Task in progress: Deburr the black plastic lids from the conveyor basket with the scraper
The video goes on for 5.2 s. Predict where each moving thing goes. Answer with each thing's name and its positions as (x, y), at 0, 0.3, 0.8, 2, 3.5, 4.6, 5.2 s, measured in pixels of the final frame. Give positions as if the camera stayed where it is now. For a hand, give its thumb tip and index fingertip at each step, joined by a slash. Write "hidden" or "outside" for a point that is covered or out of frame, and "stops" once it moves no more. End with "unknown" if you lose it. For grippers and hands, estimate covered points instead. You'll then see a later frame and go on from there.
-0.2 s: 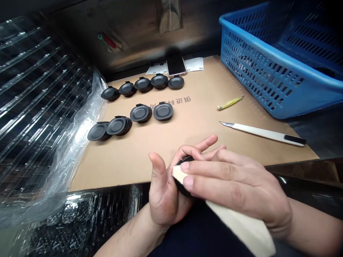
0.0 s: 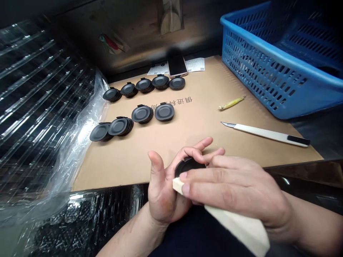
black plastic lid: (188, 173) (190, 174) (189, 172) (180, 163) (183, 168) (180, 173) (182, 170)
cream half-round felt pad: (226, 218) (231, 211) (225, 232) (213, 204) (218, 143) (272, 173) (237, 209)
left hand: (151, 146)/(204, 164) (152, 143)/(202, 161) (150, 141)/(201, 163) (162, 141)/(179, 149) (175, 145)/(195, 132) (167, 152)/(204, 136) (177, 150)/(195, 155)
right hand: (203, 208)/(183, 193) (203, 206)/(184, 191) (210, 229)/(184, 214) (201, 182)/(188, 169) (199, 144)/(198, 128) (248, 177)/(236, 160) (218, 199)/(196, 190)

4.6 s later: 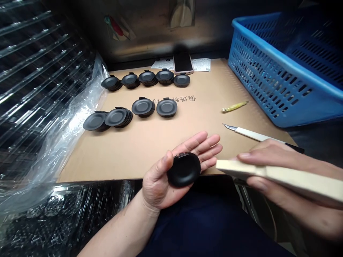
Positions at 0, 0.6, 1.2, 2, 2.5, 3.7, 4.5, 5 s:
black plastic lid: (184, 170) (185, 167) (183, 171) (183, 176) (183, 174) (187, 174) (178, 175) (189, 175)
cream half-round felt pad: (279, 177) (240, 211) (215, 198) (213, 209) (212, 219) (222, 219) (261, 203) (210, 232)
left hand: (173, 147)/(210, 135) (182, 146)/(200, 153) (154, 138)/(198, 161) (172, 145)/(203, 139) (170, 142)/(203, 136) (180, 150)/(206, 138) (157, 153)/(203, 133) (188, 160)/(196, 133)
right hand: (251, 179)/(242, 161) (218, 200)/(197, 189) (202, 195)/(184, 179) (212, 202)/(184, 191) (219, 215)/(188, 193) (210, 202)/(188, 184) (229, 190)/(219, 176) (199, 215)/(180, 212)

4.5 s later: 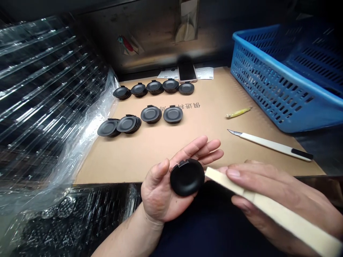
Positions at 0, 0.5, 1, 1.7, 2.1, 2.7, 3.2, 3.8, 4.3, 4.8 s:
black plastic lid: (187, 178) (196, 178) (176, 169) (175, 143) (172, 115) hidden hidden hidden hidden hidden
cream half-round felt pad: (268, 207) (218, 234) (238, 159) (214, 148) (212, 145) (212, 145) (217, 145) (218, 140) stops
stack of black plastic lids: (173, 115) (173, 115) (173, 115) (173, 115) (173, 115) (197, 98) (227, 105) (220, 159) (171, 174) (178, 179)
yellow scraper: (238, 113) (238, 113) (238, 113) (238, 113) (238, 113) (238, 113) (238, 113) (238, 113) (240, 113) (253, 147)
left hand: (168, 157)/(209, 139) (196, 164)/(202, 139) (174, 154)/(174, 129) (170, 126)/(171, 139) (171, 97)/(165, 103) (189, 110)/(163, 107) (196, 128)/(188, 108) (190, 162)/(204, 133) (172, 170)/(169, 152) (170, 174)/(179, 170)
right hand: (236, 193)/(226, 179) (207, 217)/(189, 212) (240, 161)/(219, 143) (212, 159)/(209, 135) (219, 153)/(215, 134) (222, 152)/(215, 136) (227, 153)/(223, 131) (201, 167)/(193, 154) (232, 114)/(231, 112) (231, 163)/(227, 147)

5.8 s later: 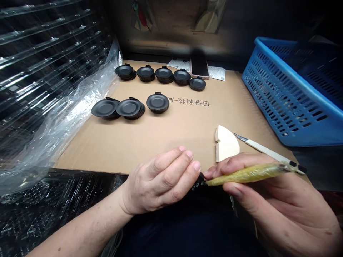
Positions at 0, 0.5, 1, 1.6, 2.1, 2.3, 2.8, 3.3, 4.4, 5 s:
stack of black plastic lids: (197, 182) (198, 180) (203, 177) (203, 177) (203, 177) (206, 179) (203, 177) stops
yellow scraper: (248, 174) (235, 167) (263, 174) (248, 169) (249, 167) (242, 168) (244, 167) (247, 167) (246, 166) (238, 166)
left hand: (181, 168)/(194, 169) (187, 174)/(199, 165) (192, 177)/(204, 165) (192, 176)/(204, 164) (192, 176)/(203, 164) (194, 179)/(205, 167) (193, 176)/(205, 163) stops
right hand: (224, 182)/(220, 175) (213, 179)/(218, 184) (227, 186)/(224, 183) (219, 182)/(213, 181) (216, 181)/(211, 179) (210, 180)/(215, 186) unknown

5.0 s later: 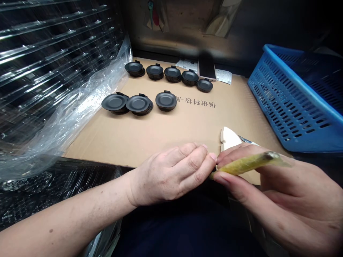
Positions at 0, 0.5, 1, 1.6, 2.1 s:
stack of black plastic lids: (212, 172) (215, 174) (207, 166) (209, 169) (209, 168)
yellow scraper: (245, 165) (254, 170) (316, 156) (255, 167) (253, 167)
left hand: (203, 172)/(214, 160) (205, 174)/(216, 162) (208, 176)/(241, 175) (214, 183)/(217, 174) (215, 182)/(215, 175)
right hand: (219, 176)/(219, 176) (220, 181)/(216, 180) (287, 162)/(279, 148) (228, 177)/(224, 174) (230, 176)/(226, 176)

